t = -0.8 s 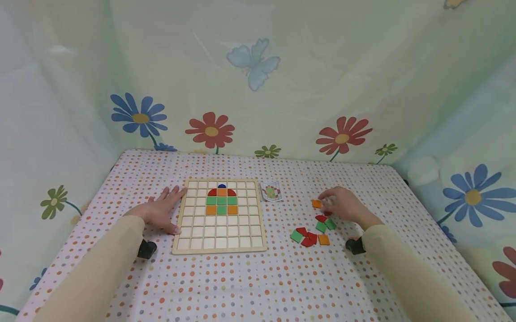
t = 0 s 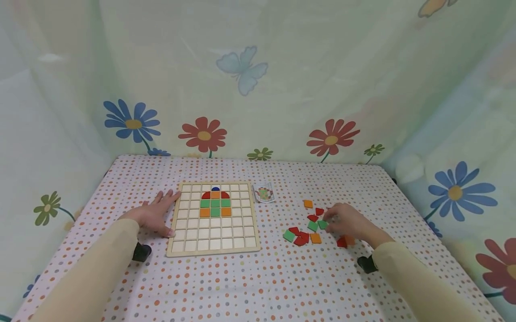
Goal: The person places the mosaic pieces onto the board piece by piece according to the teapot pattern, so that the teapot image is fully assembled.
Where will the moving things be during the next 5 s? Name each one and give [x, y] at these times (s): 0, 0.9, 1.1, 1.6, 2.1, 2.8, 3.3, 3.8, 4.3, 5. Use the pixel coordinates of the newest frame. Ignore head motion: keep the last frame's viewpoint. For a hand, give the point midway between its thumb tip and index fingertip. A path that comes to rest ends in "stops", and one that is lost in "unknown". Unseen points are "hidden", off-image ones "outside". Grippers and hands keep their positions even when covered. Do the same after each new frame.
green square tile: [322, 224] [282, 210] [266, 211] [241, 216] [228, 221] stops
right hand: [336, 227] [296, 213] [280, 213] [254, 218] [242, 222] [241, 222] stops

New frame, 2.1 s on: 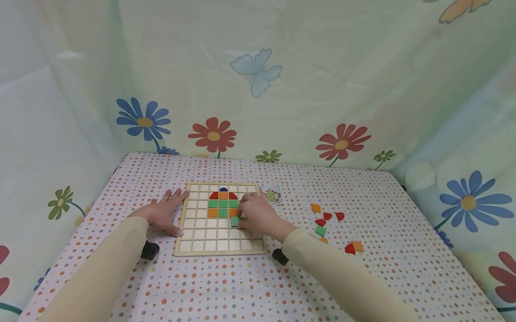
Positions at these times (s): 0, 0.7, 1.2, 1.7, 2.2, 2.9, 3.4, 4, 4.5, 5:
right hand: [249, 224] [248, 223] [248, 223] [248, 223] [248, 222] [249, 219] [257, 218] [316, 214] [334, 229] [333, 233]

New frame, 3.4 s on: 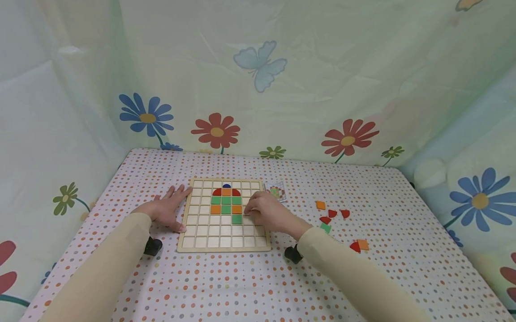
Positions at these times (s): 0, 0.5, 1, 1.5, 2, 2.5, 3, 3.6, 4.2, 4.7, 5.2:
green square tile: [326, 228] [326, 228] [326, 228] [326, 229] [328, 230] [326, 226] [309, 220] [269, 218] [225, 217] [215, 218] [213, 220]
right hand: [260, 215] [321, 212] [339, 228] [337, 231] [342, 234] [340, 231] [322, 225] [284, 221] [239, 219] [229, 221] [228, 221]

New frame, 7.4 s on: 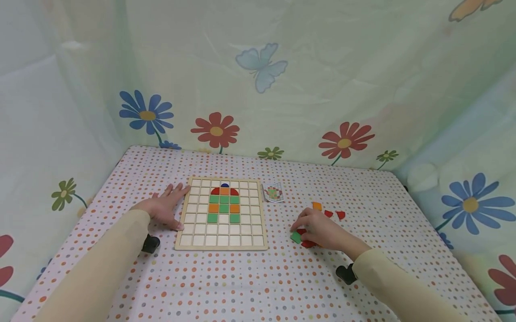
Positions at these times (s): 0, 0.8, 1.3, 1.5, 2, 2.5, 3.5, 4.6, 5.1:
green square tile: [296, 237] [292, 233] [268, 226] [255, 224] [231, 227] [225, 228] stops
right hand: [308, 236] [305, 234] [282, 229] [269, 227] [245, 229] [239, 230] [237, 230] [298, 218] [334, 233]

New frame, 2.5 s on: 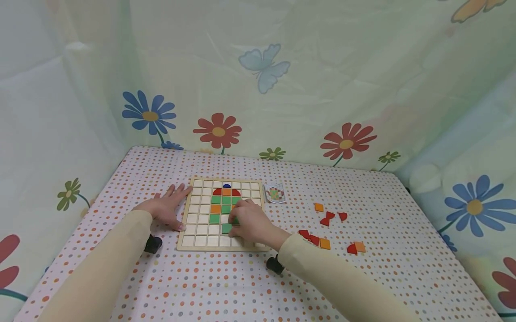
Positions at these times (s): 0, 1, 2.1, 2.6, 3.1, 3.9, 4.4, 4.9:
orange square tile: [325, 243] [325, 243] [325, 243] [325, 243] [324, 243] [322, 236] [273, 228] [241, 230]
right hand: [240, 231] [239, 230] [300, 219] [336, 234] [338, 247] [334, 240] [287, 231] [256, 230]

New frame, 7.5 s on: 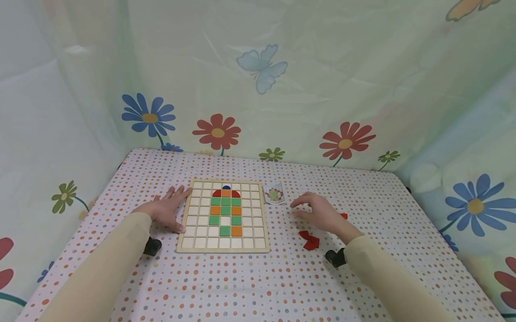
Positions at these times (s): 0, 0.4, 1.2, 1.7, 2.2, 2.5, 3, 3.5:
orange square tile: [319, 208] [319, 208] [318, 207] [314, 208] [286, 208] [266, 213] [230, 224] [214, 229]
right hand: [304, 211] [324, 205] [332, 209] [327, 210] [299, 211] [279, 215] [244, 226] [228, 232]

